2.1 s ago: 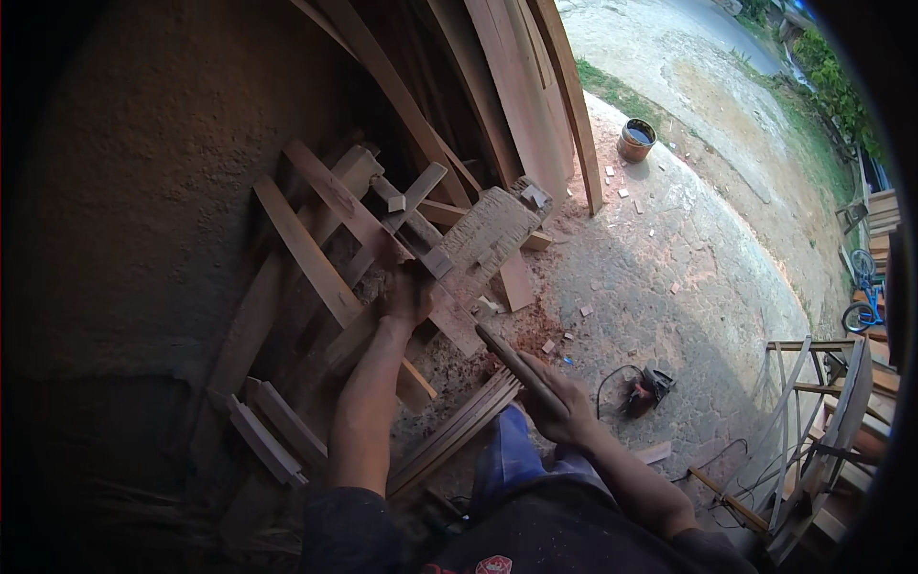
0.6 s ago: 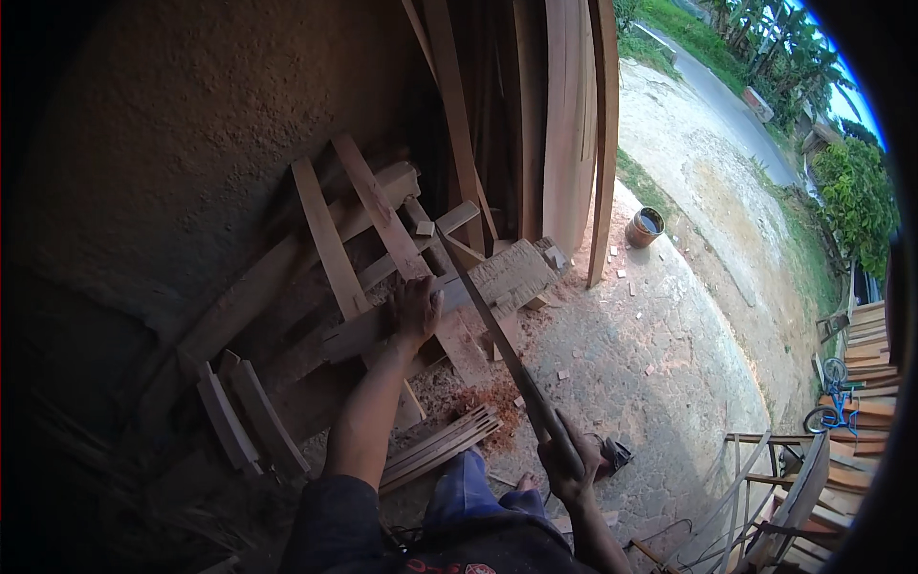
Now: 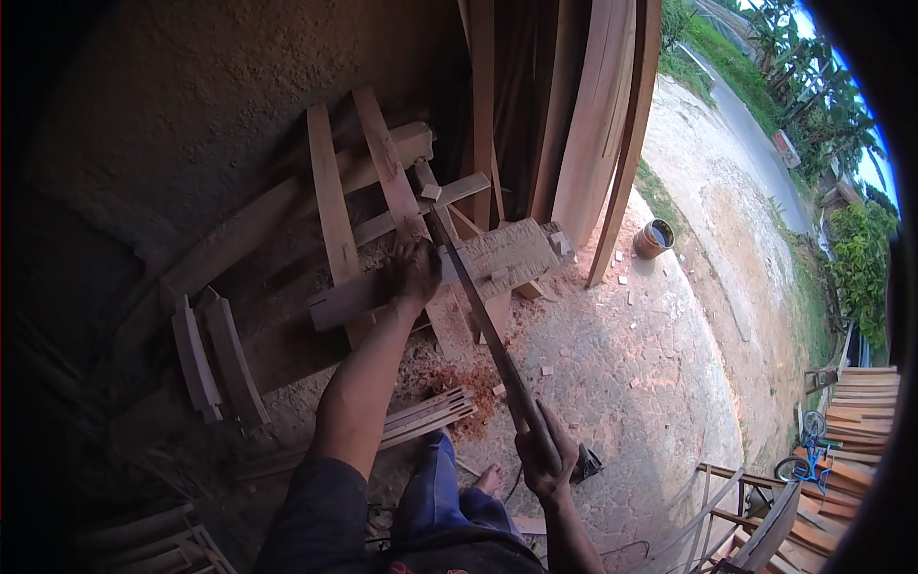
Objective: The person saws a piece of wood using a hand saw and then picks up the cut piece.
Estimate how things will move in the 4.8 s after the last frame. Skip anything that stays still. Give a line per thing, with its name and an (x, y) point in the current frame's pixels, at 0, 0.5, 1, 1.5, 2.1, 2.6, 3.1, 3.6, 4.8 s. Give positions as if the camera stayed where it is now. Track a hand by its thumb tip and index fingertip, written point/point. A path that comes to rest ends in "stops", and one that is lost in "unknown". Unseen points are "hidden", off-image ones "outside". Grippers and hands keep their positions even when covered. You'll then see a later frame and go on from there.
hand saw with wooden handle: (502, 362) (502, 368) (501, 359) (498, 353) (508, 375) (514, 388) (514, 393) (520, 400) (481, 317)
right hand: (518, 436)/(538, 403) (519, 437)/(538, 405) (521, 432)/(538, 401) (521, 431)/(538, 397) (525, 443)/(544, 407) (529, 454)/(545, 424) (534, 460)/(546, 432) (535, 458)/(543, 431) (503, 394)/(514, 359)

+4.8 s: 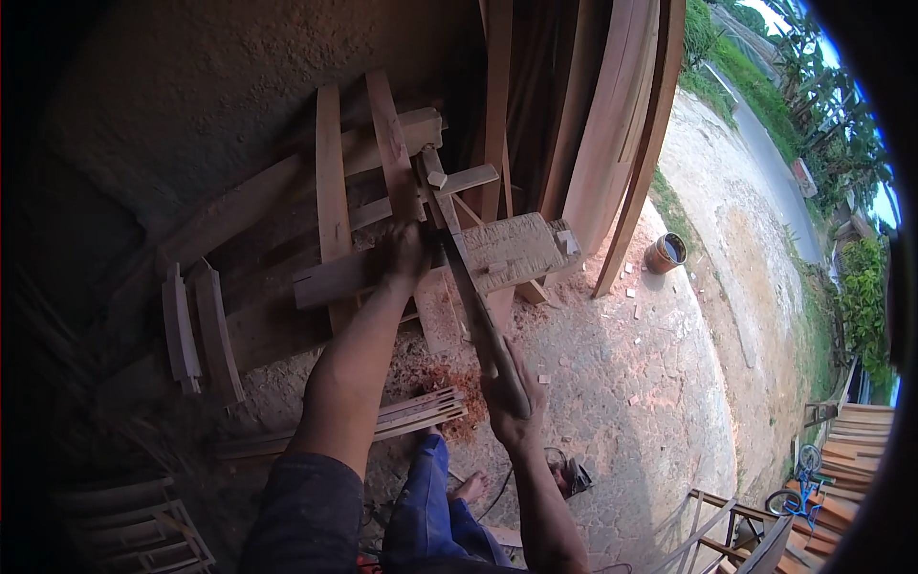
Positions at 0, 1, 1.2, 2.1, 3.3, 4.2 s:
hand saw with wooden handle: (476, 309) (492, 384) (488, 370) (495, 399) (490, 358) (498, 381)
right hand: (492, 396)/(508, 359) (501, 456)/(520, 425) (501, 435)/(520, 403) (502, 458)/(519, 431) (501, 429)/(520, 393) (511, 456)/(532, 420)

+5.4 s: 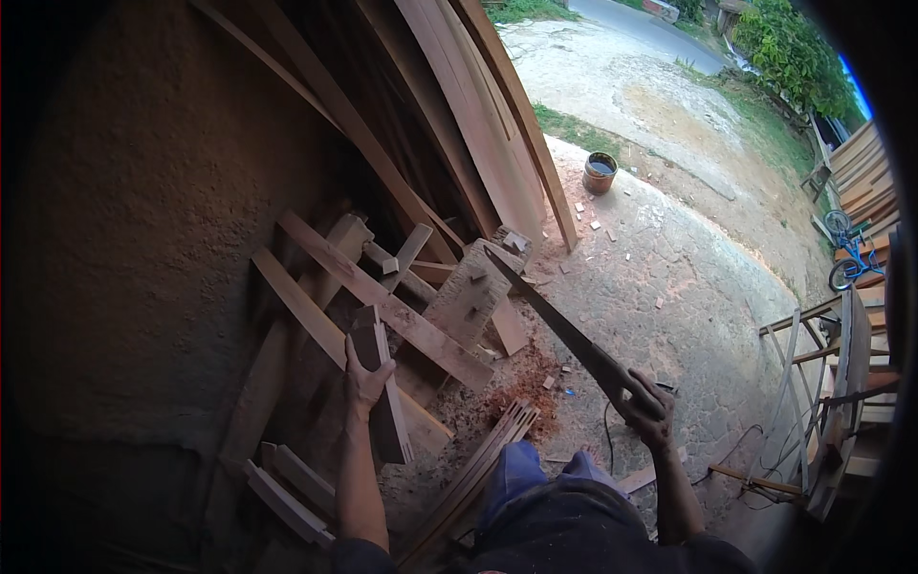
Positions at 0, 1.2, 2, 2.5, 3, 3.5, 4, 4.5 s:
hand saw with wooden handle: (585, 349) (606, 292) (623, 312) (542, 355) (515, 376) (513, 382) (516, 378) (495, 362)
short notched wooden board: (380, 385) (410, 358) (411, 357) (403, 358) (399, 358) stops
left hand: (391, 362)/(351, 336) (381, 384)/(398, 394) (435, 362)/(404, 326) (429, 332)/(407, 314) (414, 311)/(412, 316) (413, 308)/(408, 313) (413, 309)/(407, 313) (405, 314)/(401, 317)
right hand: (622, 402)/(628, 372) (644, 330)/(647, 303) (651, 372)/(659, 341) (589, 420)/(596, 385) (561, 427)/(563, 396) (559, 429)/(561, 395) (561, 424)/(560, 391) (545, 414)/(542, 381)

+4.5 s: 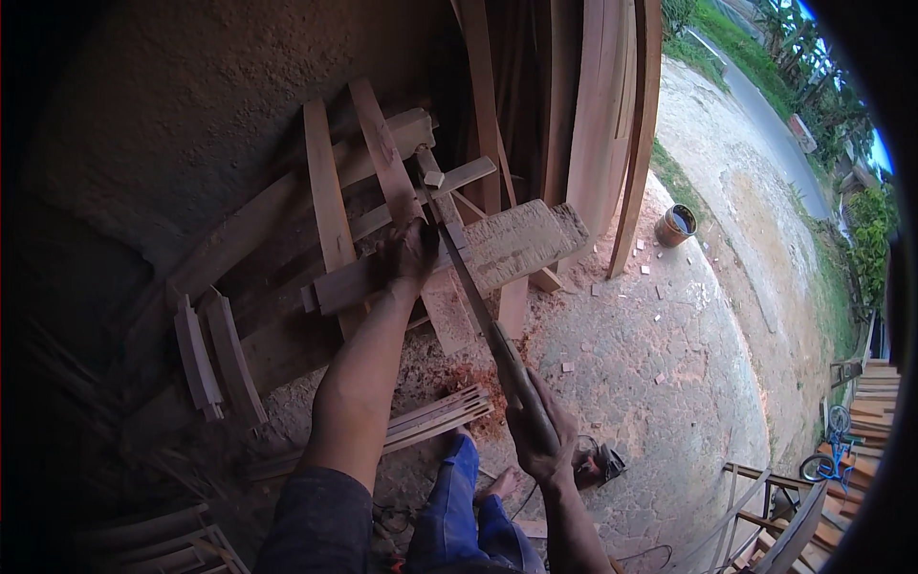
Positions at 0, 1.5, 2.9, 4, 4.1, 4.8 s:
hand saw with wooden handle: (491, 330) (477, 282) (476, 286) (504, 383) (517, 408) (476, 290)
right hand: (510, 421)/(529, 382) (498, 363)/(516, 322) (496, 362)/(511, 323) (517, 443)/(533, 412) (526, 472)/(544, 443) (492, 365)/(505, 331)

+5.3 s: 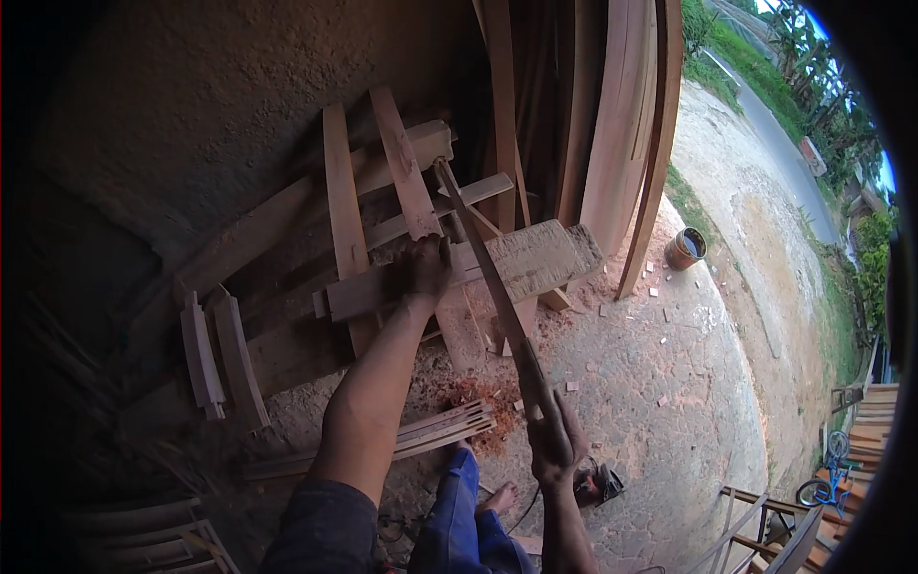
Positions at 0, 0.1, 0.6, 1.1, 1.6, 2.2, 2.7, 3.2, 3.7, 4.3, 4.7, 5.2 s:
hand saw with wooden handle: (514, 330) (530, 345) (511, 384) (494, 375) (494, 394) (488, 369) (484, 347) (488, 328) (512, 310) (510, 361) (512, 379) (508, 378)
left hand: (440, 242)/(433, 239) (455, 258)/(436, 241) (444, 299)/(429, 252) (430, 291)/(430, 257) (426, 288)/(427, 261) (427, 286)/(430, 264) (428, 282)/(431, 259) (437, 285)/(439, 273) (440, 276)/(434, 248) (447, 289)/(434, 251) (448, 272)/(440, 259) (446, 262)/(439, 254)
right hand: (524, 425)/(552, 394) (531, 439)/(562, 408) (522, 477)/(547, 437) (505, 478)/(532, 430) (509, 487)/(531, 440) (507, 458)/(524, 409) (496, 444)/(514, 390) (490, 421)/(507, 373) (513, 422)/(549, 380) (518, 465)/(549, 428) (523, 473)/(552, 435) (524, 469)/(551, 432)

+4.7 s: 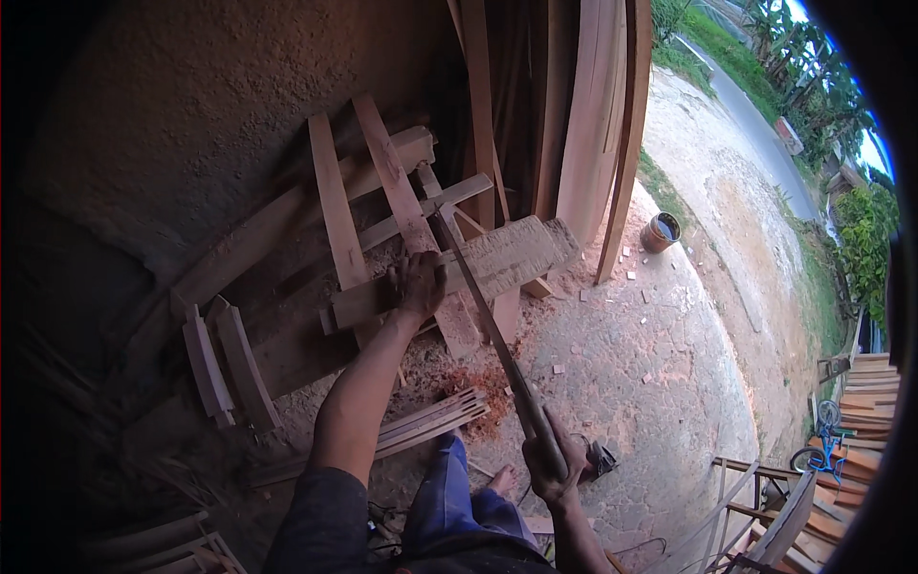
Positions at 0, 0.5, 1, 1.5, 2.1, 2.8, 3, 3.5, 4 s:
hand saw with wooden handle: (508, 362) (504, 361) (513, 359) (513, 364) (521, 379) (497, 347) (510, 384) (521, 391) (525, 405)
left hand: (441, 270)/(433, 258) (438, 261)/(431, 254) (441, 252)/(432, 255) (439, 251)/(428, 255) (440, 251)/(430, 255) (439, 256)/(432, 259) stops
right hand: (524, 444)/(546, 409) (525, 441)/(545, 406) (534, 437)/(554, 400) (536, 435)/(553, 400) (541, 445)/(556, 411) (513, 415)/(527, 377) (530, 454)/(546, 420) (533, 453)/(549, 420) (540, 466)/(556, 433)

